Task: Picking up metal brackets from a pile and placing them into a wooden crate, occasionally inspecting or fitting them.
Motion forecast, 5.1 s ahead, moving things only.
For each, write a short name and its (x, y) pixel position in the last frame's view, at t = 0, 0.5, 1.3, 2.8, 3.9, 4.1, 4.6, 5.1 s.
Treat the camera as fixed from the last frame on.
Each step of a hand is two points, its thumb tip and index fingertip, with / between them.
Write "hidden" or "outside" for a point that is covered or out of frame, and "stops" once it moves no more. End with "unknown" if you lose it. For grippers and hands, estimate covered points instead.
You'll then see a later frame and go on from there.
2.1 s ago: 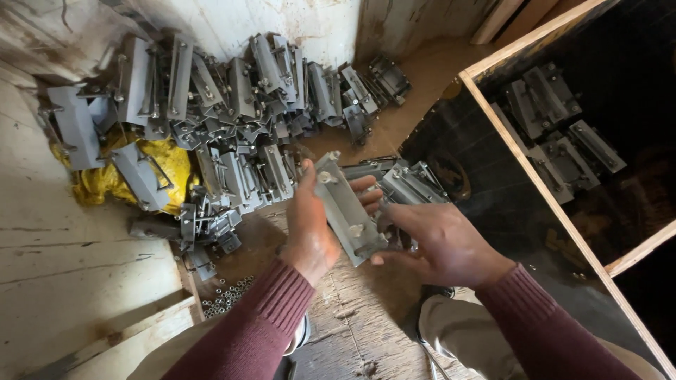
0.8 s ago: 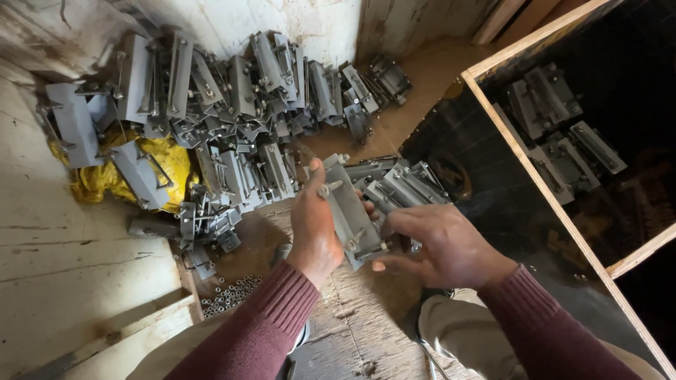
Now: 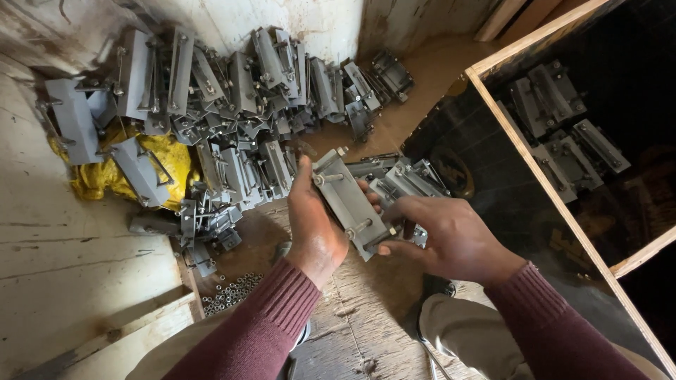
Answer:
grey metal bracket with bolts: (351, 205) (357, 205) (447, 157) (354, 210) (350, 209) (343, 209) (325, 209) (306, 208)
left hand: (302, 156)/(348, 171) (305, 161)/(356, 176) (328, 168)/(350, 170) (293, 169)/(314, 175) (301, 169)/(321, 174) (307, 172)/(327, 178) (293, 169)/(311, 175) (323, 181)/(338, 192)
right hand: (382, 250)/(388, 225) (400, 185)/(391, 214) (476, 143)/(450, 126) (371, 225)/(359, 204) (365, 255)/(353, 220) (354, 239)/(346, 221) (346, 222)/(347, 200) (318, 205)/(329, 179)

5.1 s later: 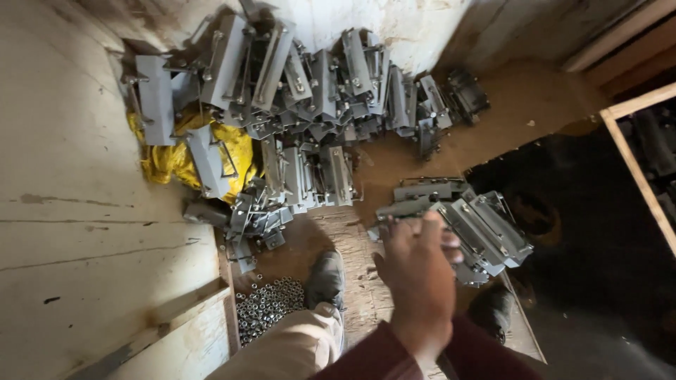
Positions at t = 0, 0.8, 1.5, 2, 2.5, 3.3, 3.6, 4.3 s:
grey metal bracket with bolts: (339, 175) (339, 175) (323, 185) (261, 187) (249, 184) stops
grey metal bracket with bolts: (272, 167) (272, 167) (272, 167) (270, 171) (267, 175) (425, 199) (441, 235) (510, 286)
left hand: (429, 214)/(443, 229) (426, 220)/(429, 222) (458, 221)/(466, 231) (451, 220)/(457, 228) (451, 218)/(456, 223) (472, 203)/(423, 193) (461, 184)/(456, 195) (543, 272)/(516, 245)
right hand: (372, 221)/(387, 195) (330, 191)/(351, 172) (331, 196)/(331, 177) (262, 187)/(280, 169) (271, 187)/(283, 185) (437, 256)/(421, 214) (552, 311)/(522, 244) (572, 266)/(561, 240)

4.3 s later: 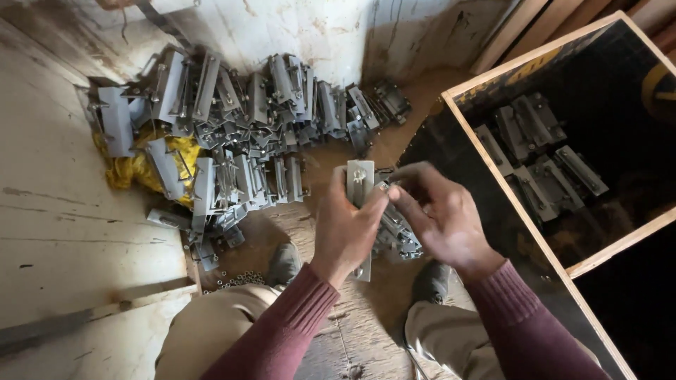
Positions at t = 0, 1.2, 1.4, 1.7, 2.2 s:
grey metal bracket with bolts: (360, 216) (343, 206) (357, 210) (368, 223) (371, 226)
left hand: (380, 202)/(372, 191) (355, 173)/(353, 175) (355, 170)/(358, 185) (355, 172)/(372, 179) (367, 176)/(388, 190)
right hand: (384, 190)/(386, 178) (383, 213)/(386, 236) (394, 190)/(387, 213) (401, 192)/(396, 198) (387, 206)/(391, 190)

